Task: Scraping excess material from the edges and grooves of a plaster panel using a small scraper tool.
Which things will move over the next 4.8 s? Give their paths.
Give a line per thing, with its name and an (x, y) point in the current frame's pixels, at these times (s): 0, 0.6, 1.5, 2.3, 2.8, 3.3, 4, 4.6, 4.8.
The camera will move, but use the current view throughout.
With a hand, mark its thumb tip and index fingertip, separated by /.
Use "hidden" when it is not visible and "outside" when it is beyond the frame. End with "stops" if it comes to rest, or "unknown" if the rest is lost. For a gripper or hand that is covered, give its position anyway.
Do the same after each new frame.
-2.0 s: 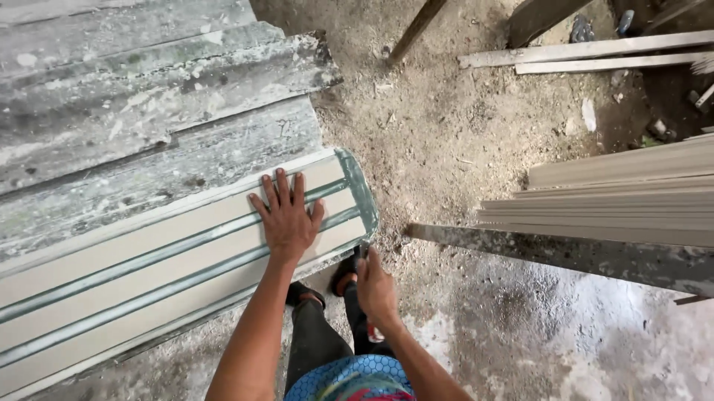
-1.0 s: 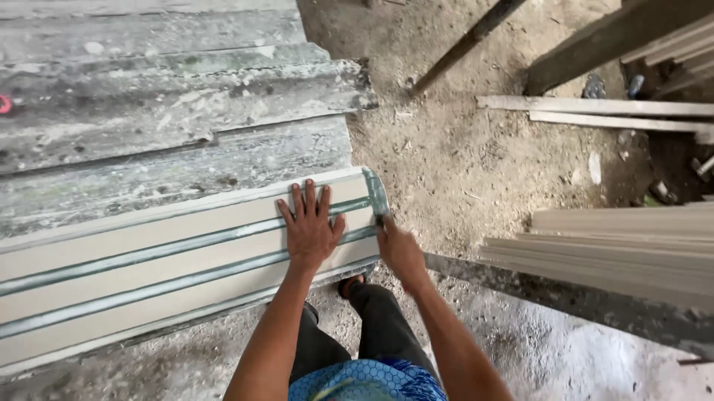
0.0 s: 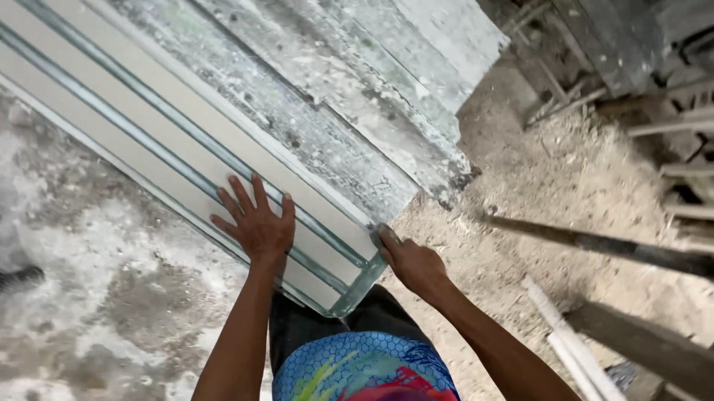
small metal scraper with red handle: (378, 235) (368, 248) (370, 256) (314, 182) (323, 192) (410, 291) (375, 236) (314, 192) (336, 208)
left hand: (288, 198)/(255, 176) (272, 198)/(242, 174) (279, 199)/(254, 172) (286, 199)/(262, 171) (283, 197)/(257, 168) (281, 190)/(252, 163) (274, 189)/(244, 166) stops
right hand: (383, 251)/(382, 226) (369, 264)/(366, 238) (368, 265)/(367, 240) (322, 197)/(327, 188) (322, 192)/(325, 194) (402, 272)/(403, 272) (374, 245)/(376, 229) (321, 212)/(320, 189) (334, 219)/(333, 197)

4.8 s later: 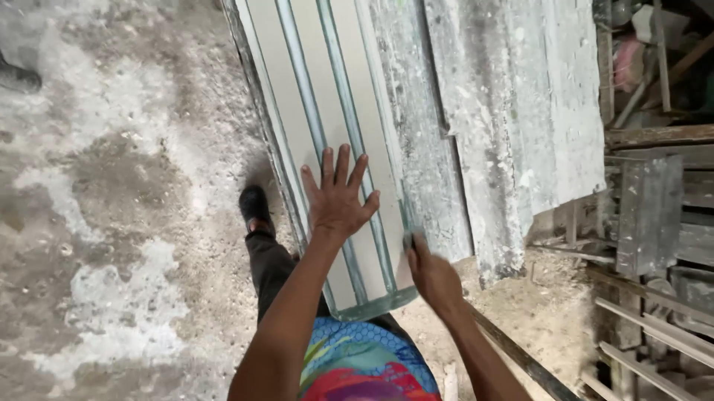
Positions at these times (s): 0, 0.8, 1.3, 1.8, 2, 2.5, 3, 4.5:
small metal scraper with red handle: (411, 242) (388, 154) (393, 128) (392, 103) (412, 194) (405, 175) (397, 145) (355, 27)
left hand: (372, 195)/(359, 158) (374, 201)/(362, 163) (379, 198)/(367, 160) (382, 198)/(370, 161) (382, 193)/(369, 156) (385, 193)/(373, 157) (383, 185)/(370, 149) (321, 44)/outside
right hand: (405, 250)/(411, 230) (389, 172)/(392, 163) (392, 135)/(395, 130) (397, 112)/(398, 104) (413, 192)/(415, 179) (403, 175)/(410, 157) (391, 147)/(397, 127) (353, 37)/(360, 34)

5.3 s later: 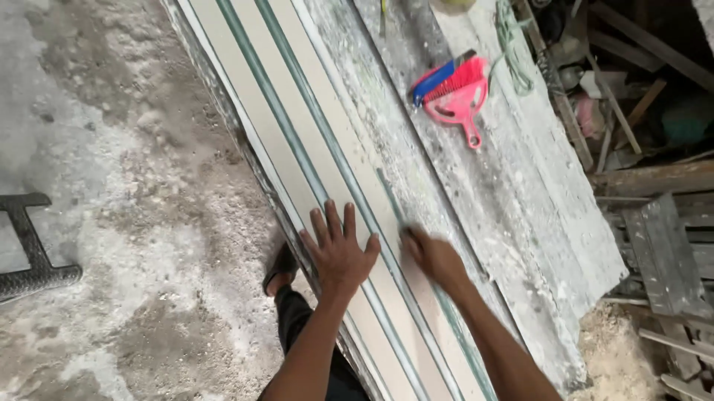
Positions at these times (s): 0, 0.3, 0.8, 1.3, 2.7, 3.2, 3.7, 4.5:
small metal scraper with red handle: (406, 234) (391, 176) (400, 206) (407, 223) (366, 100) (364, 96) (376, 135) (343, 70)
left hand: (373, 228)/(345, 195) (373, 230)/(347, 199) (376, 234)/(348, 202) (378, 238)/(350, 207) (335, 121)/(306, 90) (336, 127)/(306, 96) (336, 126)/(307, 95) (338, 132)/(308, 101)
right hand: (404, 233)/(406, 218) (391, 193)/(394, 180) (399, 211)/(402, 197) (400, 224)/(404, 207) (369, 120)/(372, 120) (367, 111)/(368, 109) (375, 141)/(377, 132) (346, 88)/(349, 85)

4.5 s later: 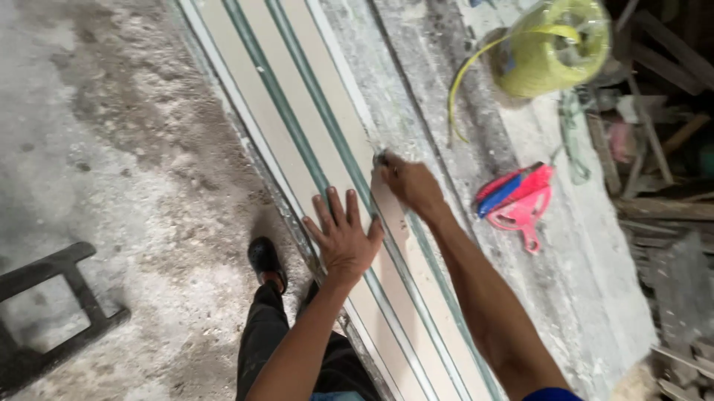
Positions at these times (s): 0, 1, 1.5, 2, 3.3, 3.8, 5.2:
small metal scraper with red handle: (383, 160) (375, 168) (385, 200) (387, 210) (351, 97) (365, 97) (361, 73)
left hand: (376, 223)/(349, 192) (331, 159)/(304, 126) (331, 161)/(304, 127) (333, 161)/(306, 129) (346, 176)/(317, 144) (351, 171)/(322, 135) (351, 168)/(320, 134)
right hand: (386, 180)/(388, 172) (378, 175)/(381, 166) (384, 209)/(388, 198) (383, 211)/(387, 196) (348, 101)/(355, 98) (362, 105)/(368, 95) (363, 84)/(369, 104)

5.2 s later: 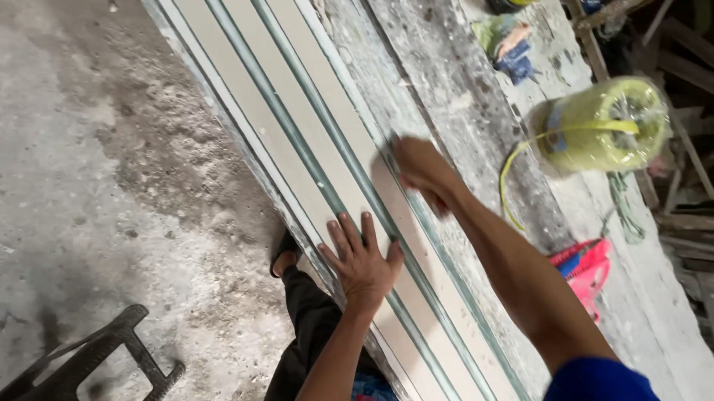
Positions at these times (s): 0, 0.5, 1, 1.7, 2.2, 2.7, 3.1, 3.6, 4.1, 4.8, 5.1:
small metal scraper with red handle: (396, 146) (528, 355) (438, 252) (388, 159) (412, 183) (403, 180) (367, 96) (345, 60) (350, 77) (363, 104) (334, 38)
left hand: (398, 248)/(364, 215) (386, 241)/(353, 213) (393, 250)/(361, 219) (404, 259)/(372, 228) (324, 131)/(285, 101) (284, 43)/(237, 11) (286, 53)/(240, 19) (291, 60)/(242, 26) (292, 64)/(244, 30) (290, 68)/(242, 33) (294, 75)/(248, 41)
right hand: (399, 156)/(407, 176) (529, 368)/(527, 362) (438, 264)/(439, 249) (388, 170)/(388, 159) (410, 186)/(412, 173) (402, 182)/(406, 167) (369, 105)/(370, 100) (345, 71)/(350, 66) (353, 91)/(362, 92) (358, 105)/(360, 94) (332, 45)/(337, 54)

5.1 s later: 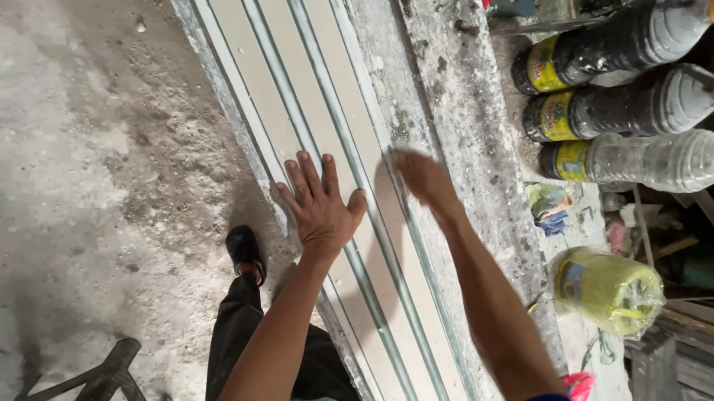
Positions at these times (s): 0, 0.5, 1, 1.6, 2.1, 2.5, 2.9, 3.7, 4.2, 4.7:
small metal scraper with red handle: (397, 156) (422, 228) (446, 312) (456, 265) (440, 273) (471, 332) (420, 199) (395, 106) (443, 265) (444, 269)
long plaster panel in green mold: (348, 200) (348, 200) (348, 200) (377, 243) (365, 232) (369, 226) (345, 208) (318, 161) (348, 156) (355, 173)
left hand: (358, 191)/(322, 156) (360, 196)/(325, 162) (359, 192)/(323, 159) (361, 199)/(324, 164) (359, 199)/(327, 165) (361, 195)/(328, 159) (357, 198)/(328, 162) (353, 189)/(325, 151) (326, 169)/(269, 158) (338, 169)/(274, 164)
right hand: (396, 166)/(395, 166) (424, 232)/(418, 231) (456, 320)/(455, 305) (435, 274)/(448, 271) (440, 284)/(446, 295) (470, 355)/(485, 330) (424, 211)/(424, 208) (403, 124)/(402, 125) (435, 279)/(447, 294) (430, 284)/(446, 302)

